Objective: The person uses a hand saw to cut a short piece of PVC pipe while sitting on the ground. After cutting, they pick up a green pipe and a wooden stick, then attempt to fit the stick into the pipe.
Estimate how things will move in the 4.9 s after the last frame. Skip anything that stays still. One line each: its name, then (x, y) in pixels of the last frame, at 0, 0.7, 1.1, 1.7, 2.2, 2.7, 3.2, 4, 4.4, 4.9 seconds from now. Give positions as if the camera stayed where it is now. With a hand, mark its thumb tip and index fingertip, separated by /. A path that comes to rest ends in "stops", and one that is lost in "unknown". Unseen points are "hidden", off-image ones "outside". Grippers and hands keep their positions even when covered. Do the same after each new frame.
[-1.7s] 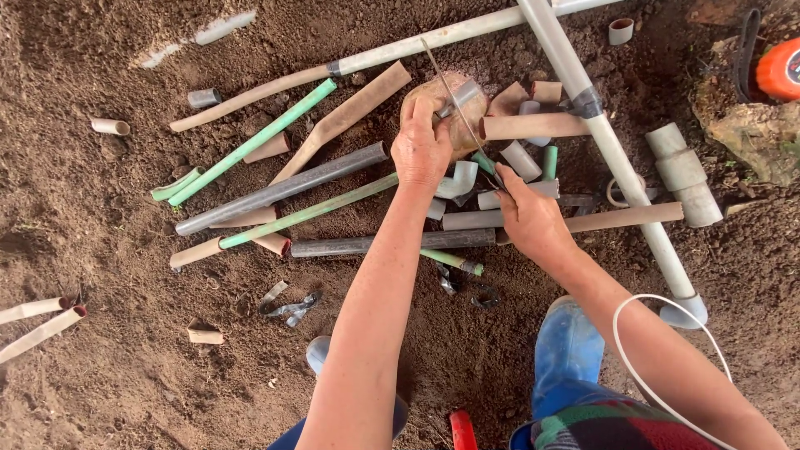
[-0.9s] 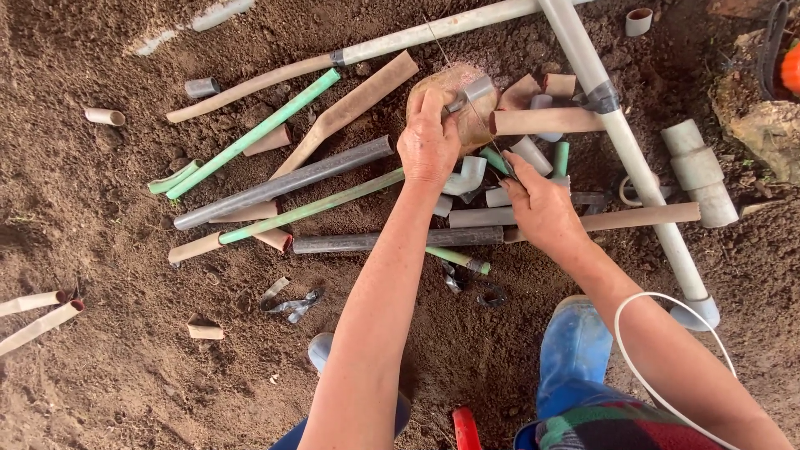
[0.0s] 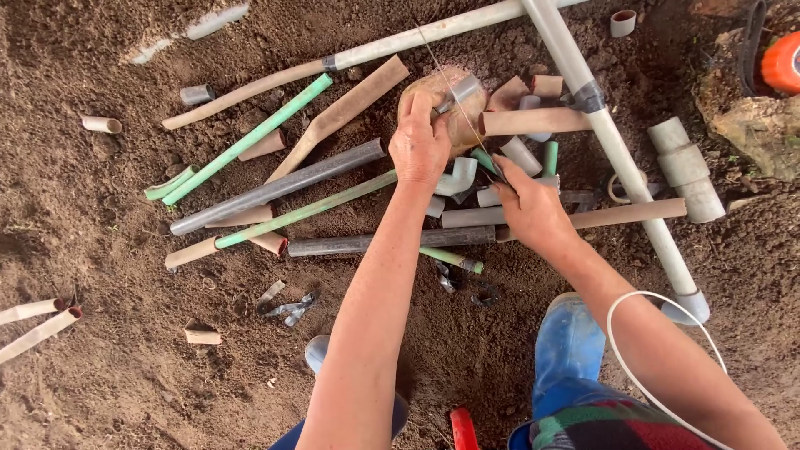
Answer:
hand saw blade with black taped handle: (460, 108) (462, 108) (473, 116) (475, 133) (476, 127) (491, 157) (485, 151) (538, 98) (487, 113) (481, 130)
short gray PVC pipe piece: (456, 94) (453, 85) (463, 91) (456, 95) (450, 96) (433, 101) (455, 88) (490, 54) (437, 94) (448, 110)
left hand: (446, 119)/(440, 106) (448, 107)/(435, 104) (448, 123)/(442, 103) (445, 114)/(439, 101) (436, 116)/(432, 102) (434, 128)/(418, 120) (412, 123)/(418, 83) (474, 80)/(483, 21) (441, 86)/(429, 79) (452, 119)/(433, 105)
right hand: (497, 185)/(494, 157) (497, 192)/(492, 156) (506, 201)/(503, 168) (505, 207)/(505, 179) (500, 186)/(495, 157) (511, 198)/(501, 172) (510, 203)/(500, 181) (556, 197)/(548, 171) (535, 201)/(518, 184) (522, 203)/(511, 188)

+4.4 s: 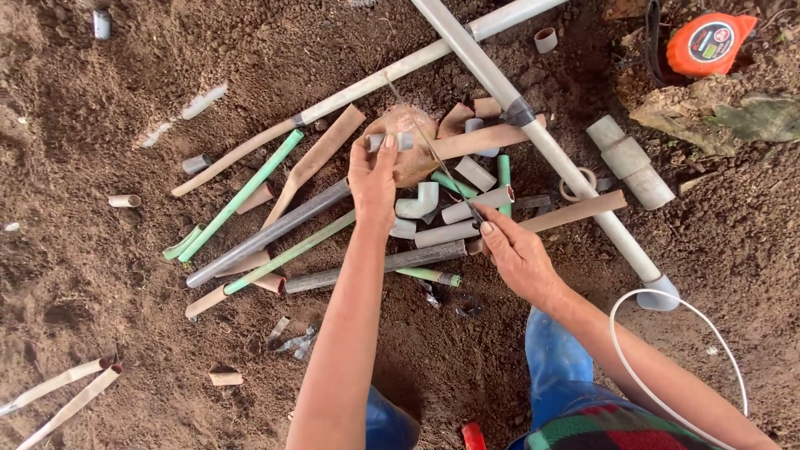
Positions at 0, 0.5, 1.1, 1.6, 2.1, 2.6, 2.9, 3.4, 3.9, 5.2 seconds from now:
hand saw blade with black taped handle: (434, 153) (434, 166) (440, 185) (416, 162) (421, 163) (422, 154) (426, 162) (430, 172) (431, 176) (410, 158)
short gray PVC pipe piece: (390, 143) (409, 151) (401, 137) (397, 140) (397, 139) (399, 136) (398, 140) (400, 139) (400, 141) (403, 146)
left hand: (391, 136)/(383, 131) (413, 159)/(395, 149) (404, 150)/(389, 135) (400, 152)/(389, 140) (401, 153)/(388, 141) (400, 152)/(386, 143) (398, 152)/(382, 144) (400, 152)/(386, 148) stops
right hand: (488, 223)/(476, 208) (480, 225)/(473, 212) (480, 234)/(475, 219) (469, 215)/(465, 195) (471, 215)/(465, 193) (467, 210)/(465, 189) (477, 216)/(470, 199) (475, 220)/(469, 206) (468, 222)/(465, 207) (456, 211)/(453, 196)

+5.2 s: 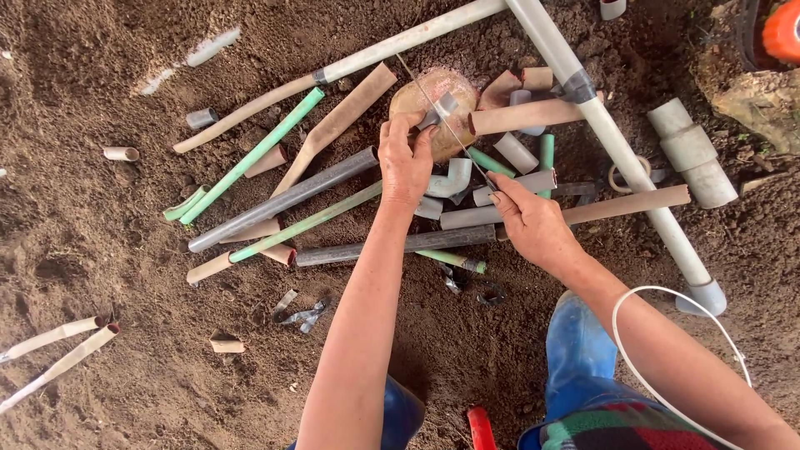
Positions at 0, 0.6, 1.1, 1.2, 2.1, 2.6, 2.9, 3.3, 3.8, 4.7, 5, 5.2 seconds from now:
hand saw blade with black taped handle: (448, 125) (446, 120) (450, 115) (450, 116) (481, 152) (483, 148) (483, 150) (457, 125) (448, 117) (483, 141) stops
short gray PVC pipe piece: (438, 111) (437, 106) (441, 99) (441, 99) (445, 106) (445, 106) (447, 107) (447, 109) (445, 107) (442, 99) (444, 96) (445, 93)
left hand: (435, 122)/(421, 115) (435, 117)/(421, 108) (442, 112)/(427, 103) (439, 111)/(426, 102) (447, 117)/(432, 108) (449, 121)/(433, 109) (448, 120)/(433, 110) (449, 121)/(433, 112) (447, 119)/(431, 110) (444, 109)/(426, 106) stops
right hand: (494, 191)/(489, 172) (494, 185)/(484, 166) (491, 189)/(488, 168) (490, 189)/(489, 168) (514, 204)/(509, 184) (522, 203)/(518, 183) (517, 204)/(514, 184) (508, 190)/(502, 172) (498, 184)/(494, 161) (513, 200)/(514, 179) stops

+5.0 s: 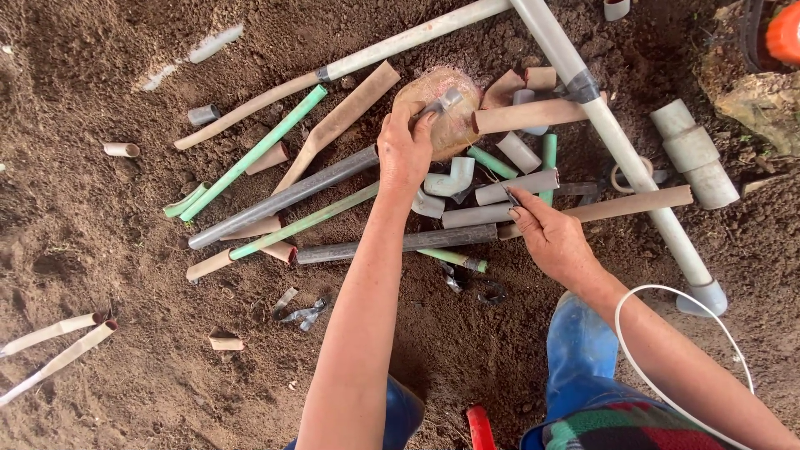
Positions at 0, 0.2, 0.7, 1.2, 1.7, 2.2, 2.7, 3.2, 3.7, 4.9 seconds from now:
hand saw blade with black taped handle: (479, 153) (477, 152) (471, 156) (450, 128) (447, 126) (458, 134) (585, 92) (655, 126) hidden hidden
short gray PVC pipe piece: (441, 105) (442, 103) (440, 105) (440, 101) (439, 101) (436, 108) (359, 154) (175, 257) hidden (289, 257)
long green pipe with tan sleeve: (291, 230) (291, 230) (291, 230) (291, 230) (291, 230) (291, 230) (291, 230) (291, 230) (301, 255) (353, 173)
left hand: (440, 115)/(425, 109) (439, 114)/(425, 109) (441, 117)/(426, 112) (443, 117)/(426, 111) (444, 117)/(427, 111) (439, 124)/(423, 119) (361, 173)/(345, 160) (173, 255)/(157, 273) (246, 270)/(239, 241) (491, 199)/(552, 186)
right hand: (513, 209)/(511, 189) (507, 208)/(508, 189) (505, 210)/(500, 192) (496, 193)/(491, 173) (497, 193)/(492, 171) (503, 201)/(504, 181) (626, 219)/(619, 191) unknown

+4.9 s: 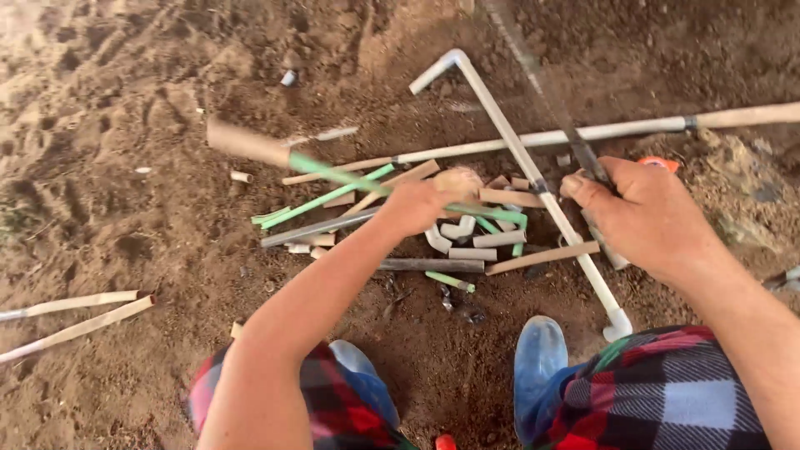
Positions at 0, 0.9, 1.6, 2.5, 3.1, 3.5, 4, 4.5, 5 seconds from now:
hand saw blade with black taped handle: (550, 100) outside (538, 53) outside (430, 23) (415, 9) outside (425, 26) (500, 53)
long green pipe with tan sleeve: (369, 185) outside (415, 128) (423, 98) (372, 105) (345, 93) (347, 95) (320, 99) (350, 108)
left hand: (445, 198)/(475, 193) (197, 73)/(153, 63) (194, 73)/(190, 79) (195, 51)/(210, 49) (248, 70)/(268, 74) (181, 47)/(219, 51) (209, 57)/(230, 65) (226, 56)/(246, 61) (258, 81)/(161, 81)
right hand: (575, 186)/(574, 205) (661, 57)/(667, 79) (600, 125)/(623, 134) (586, 77)/(607, 108) (516, 94)/(540, 105) (496, 92)/(516, 90) (500, 88)/(526, 93) (482, 98)/(512, 113) (505, 92)/(522, 111)

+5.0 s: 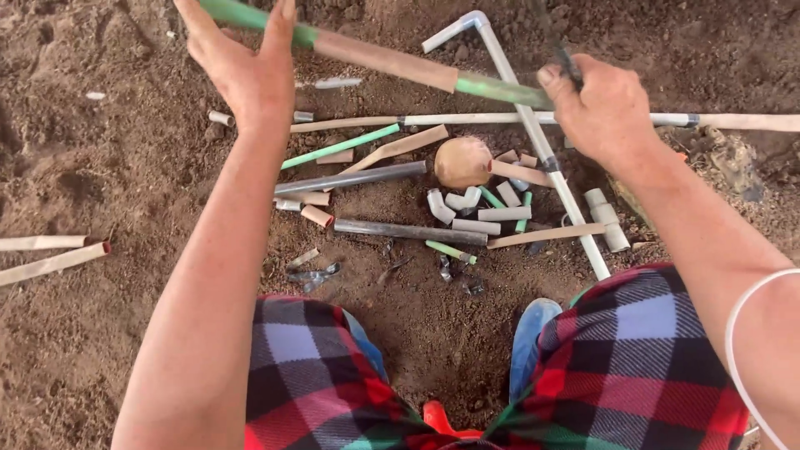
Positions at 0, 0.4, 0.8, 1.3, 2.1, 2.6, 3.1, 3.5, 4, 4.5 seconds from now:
hand saw blade with black taped handle: (550, 31) (519, 39) (600, 29) outside outside outside outside outside outside outside
long green pipe with tan sleeve: (381, 60) (375, 80) (386, 116) (386, 124) (437, 160) (430, 78) (367, 147) (356, 156) (355, 155) (344, 173)
tan stick-like tube: (522, 174) (522, 174) (522, 174) (522, 174) (528, 144) (615, 7) (645, 65) (724, 11) (708, 10) (690, 34)
left hand: (287, 7)/outside (425, 125)/(428, 65) (402, 126)/(397, 127) (433, 131)/(421, 127) (472, 152)/(471, 143) (465, 105)/(458, 78) (404, 157)/(402, 129) (385, 174)/(390, 151) (381, 177)/(389, 163) (383, 189)/(402, 170)
right hand: (548, 71)/(556, 94) (524, 81)/(536, 107) (572, 37)/(561, 59) (742, 63)/(708, 89) (691, 53)/(669, 68) (625, 24)/(623, 29) outside outside outside outside

